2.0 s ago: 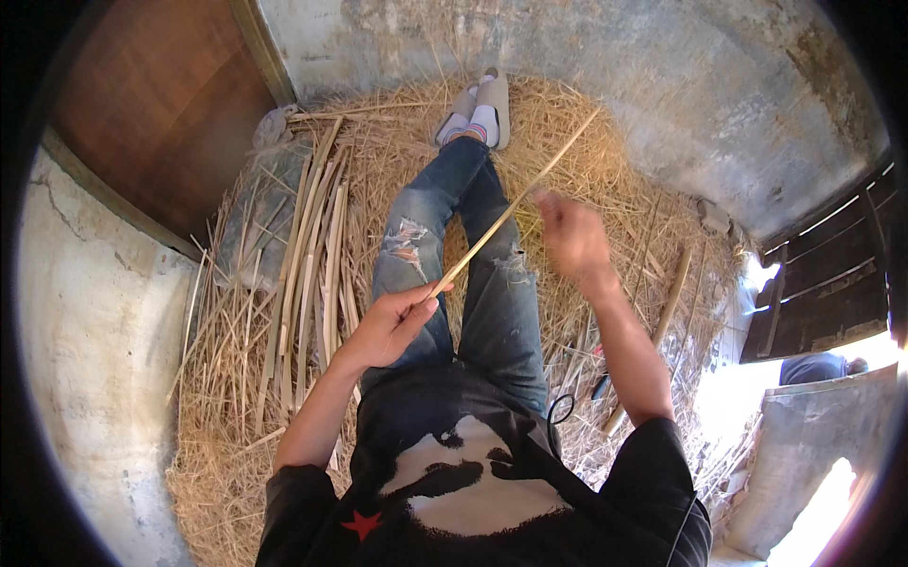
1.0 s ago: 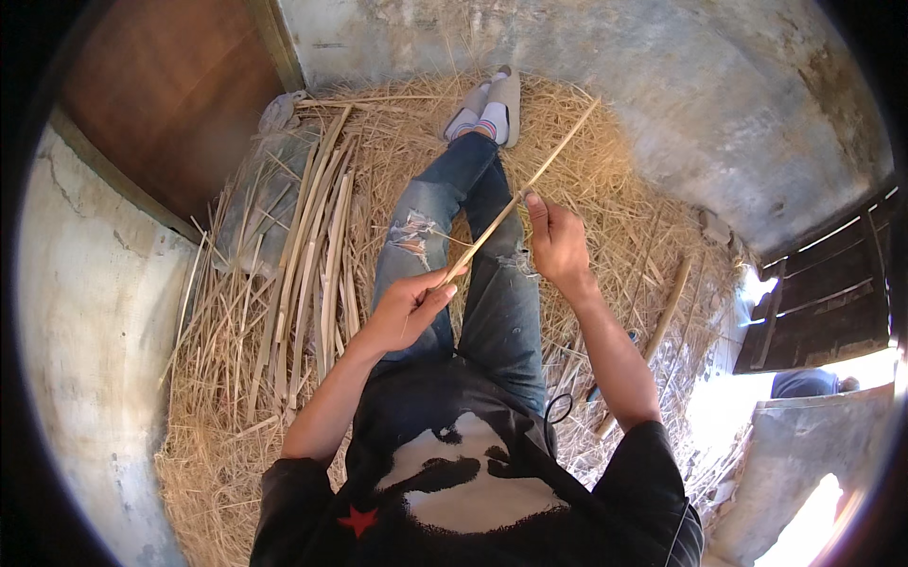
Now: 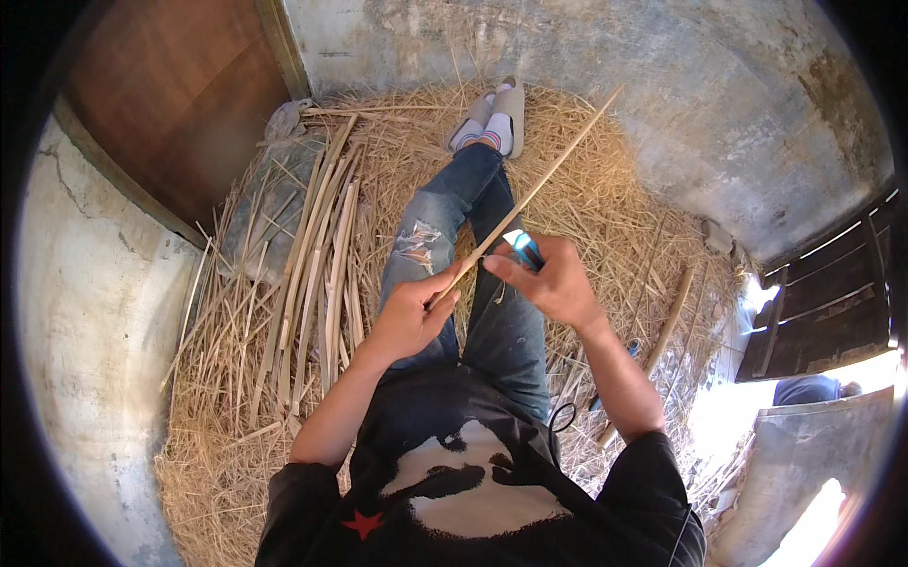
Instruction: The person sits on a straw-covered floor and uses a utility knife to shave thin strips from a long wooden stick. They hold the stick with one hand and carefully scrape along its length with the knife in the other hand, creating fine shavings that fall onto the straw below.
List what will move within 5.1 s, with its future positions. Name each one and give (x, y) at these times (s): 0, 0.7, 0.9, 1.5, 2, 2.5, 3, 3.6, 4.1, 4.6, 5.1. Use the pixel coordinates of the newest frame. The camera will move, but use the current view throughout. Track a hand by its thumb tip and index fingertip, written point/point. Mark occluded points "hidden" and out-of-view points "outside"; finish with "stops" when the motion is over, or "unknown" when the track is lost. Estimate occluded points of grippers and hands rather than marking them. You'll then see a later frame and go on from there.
long wooden stick: (480, 252) (474, 249) (472, 245) (475, 269) (468, 293) (462, 256) (458, 273) (459, 279) (460, 285) (460, 277) (453, 286)
blue utility knife: (526, 251) (528, 256) (505, 246) (492, 270) (614, 201) (486, 261) (488, 259) (624, 192) (605, 204) (608, 188) (516, 233)
left hand: (457, 298)/(463, 262) (464, 286)/(468, 251) (462, 286)/(470, 256) (444, 322)/(457, 293) (421, 353)/(436, 326) (433, 308)/(439, 274) (430, 313)/(442, 282) (418, 327)/(434, 295) (423, 328)/(437, 295) (420, 322)/(433, 291) (425, 332)/(431, 304)
right hand: (496, 255)/(514, 270) (494, 268)/(502, 262) (496, 259)/(513, 251) (495, 260)/(515, 252) (595, 181)/(584, 205) (463, 265)/(476, 264) (473, 273)/(495, 268) (620, 182)/(601, 198) (573, 183)/(578, 178) (591, 182)/(599, 190) (513, 244)/(525, 244)

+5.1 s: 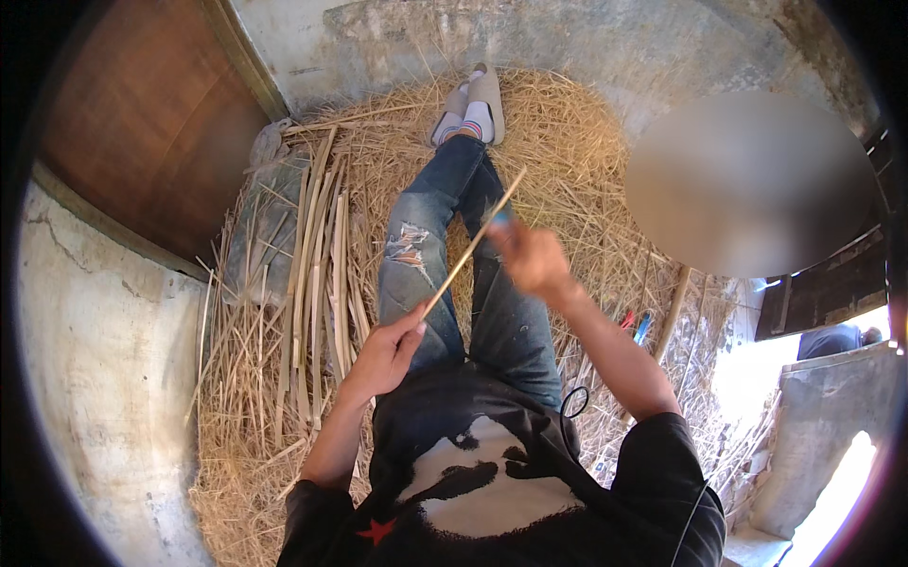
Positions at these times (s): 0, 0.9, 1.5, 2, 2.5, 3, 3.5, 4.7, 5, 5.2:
long wooden stick: (445, 285) (465, 292) (450, 272) (456, 272) (478, 296) (443, 278) (445, 279) (423, 228) (280, 237) (328, 286)
blue utility knife: (502, 221) (567, 220) (517, 224) (465, 294) (608, 178) (544, 206) (516, 205) (458, 272) (484, 253) (485, 237)
left hand: (424, 335)/(426, 306) (318, 291)/(308, 265) (432, 310)/(436, 284) (438, 297)/(447, 279) (436, 335)/(449, 324) (407, 319)/(428, 310) (415, 317)/(430, 308) (420, 281)/(416, 289) (299, 264)/(276, 256) (324, 287)/(319, 268)
right hand: (500, 233)/(514, 230) (546, 204)/(535, 221) (504, 234)/(518, 228) (461, 304)/(480, 290) (610, 167)/(604, 185) (536, 210)/(544, 226) (507, 218)/(521, 211) (456, 282)/(470, 268) (477, 262)/(487, 249) (473, 247)/(482, 237)

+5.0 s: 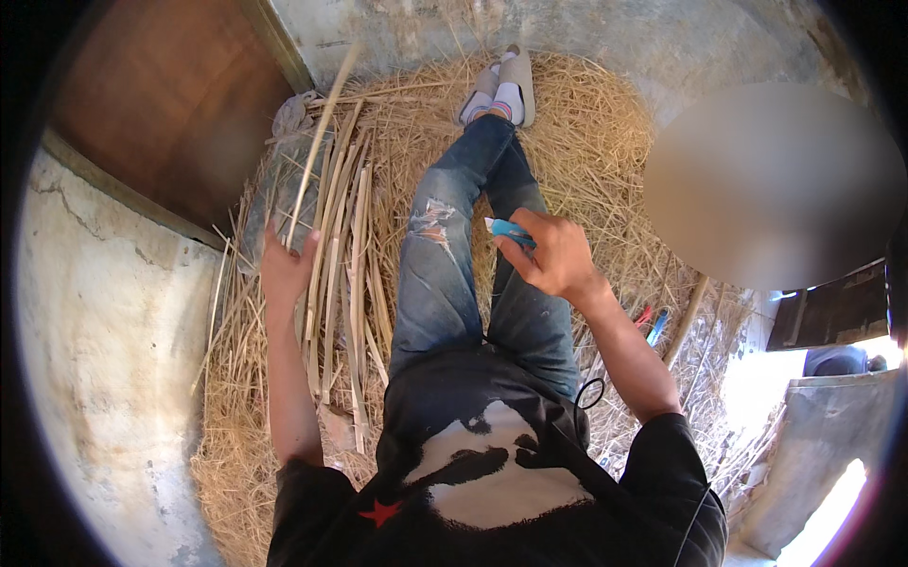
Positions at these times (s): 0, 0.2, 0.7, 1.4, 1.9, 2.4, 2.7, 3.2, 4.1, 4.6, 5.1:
long wooden stick: (298, 206) (346, 258) (457, 262) (447, 254) (445, 264) (444, 258) (443, 261) (449, 253) (454, 252) stops
blue utility knife: (511, 232) (514, 216) (548, 187) (569, 173) (579, 171) (566, 183) (590, 168) (514, 224) (494, 249) (498, 264) (502, 273)
left hand: (317, 234)/(292, 226) (341, 259)/(337, 239) (420, 305)/(432, 283) (404, 306)/(412, 275) (400, 310)/(415, 280) (407, 299)/(424, 271) (409, 300)/(427, 270) (423, 290)/(439, 257) (444, 277)/(449, 250) (451, 279)/(455, 251) (453, 279)/(455, 252)
right hand: (503, 241)/(514, 229) (500, 226)/(509, 216) (518, 181)/(512, 198) (575, 167)/(567, 184) (577, 173)/(574, 182) (561, 181)/(557, 183) (577, 172)/(571, 182) (522, 208)/(527, 210) (472, 249)/(488, 261) (476, 258)/(487, 270) (469, 245)/(489, 276)

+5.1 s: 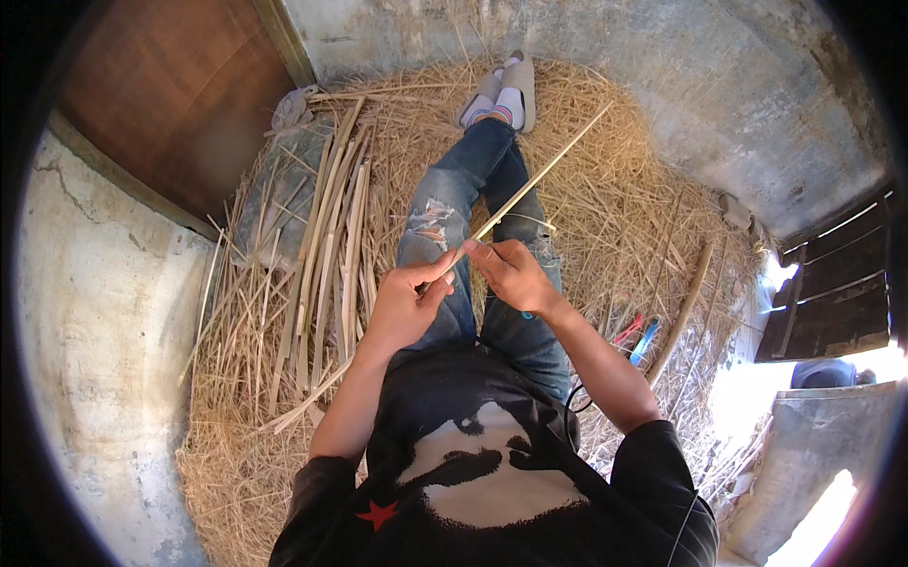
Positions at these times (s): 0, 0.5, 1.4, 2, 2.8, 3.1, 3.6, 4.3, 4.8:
long wooden stick: (457, 255) (434, 238) (462, 234) (449, 250) (451, 245) (453, 241) (448, 241) (445, 242) (456, 236)
blue utility knife: (499, 275) (579, 223) (495, 242) (562, 177) (492, 233) (492, 222) (491, 213) (532, 242) (515, 222)
left hand: (451, 279)/(454, 252) (430, 263)/(430, 238) (453, 264)/(449, 235) (443, 270)/(437, 249) (442, 266)/(438, 245) (446, 265)/(440, 246) (446, 260)/(444, 241) (445, 262)/(438, 242) (452, 257)/(445, 233)
right hand: (468, 246)/(486, 278) (591, 187)/(584, 220) (467, 242)/(474, 243) (562, 171)/(561, 192) (490, 222)/(497, 227) (496, 211)/(501, 219) (479, 220)/(493, 227) (531, 201)/(529, 243) (481, 232)/(484, 229)

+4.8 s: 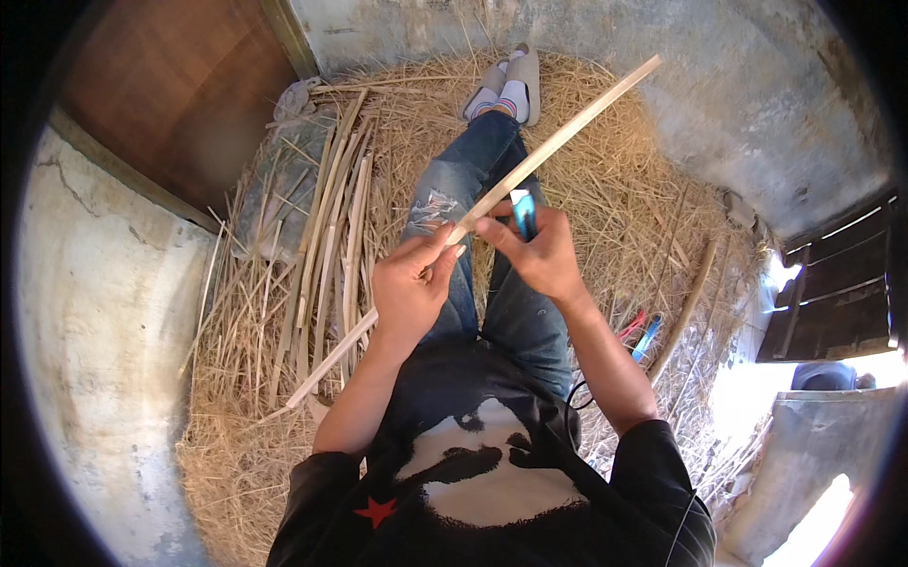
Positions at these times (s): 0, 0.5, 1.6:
blue utility knife: (524, 214) (510, 246) (502, 239)
right hand: (489, 224)/(492, 221) (484, 247)/(488, 251) (479, 237)/(488, 230)

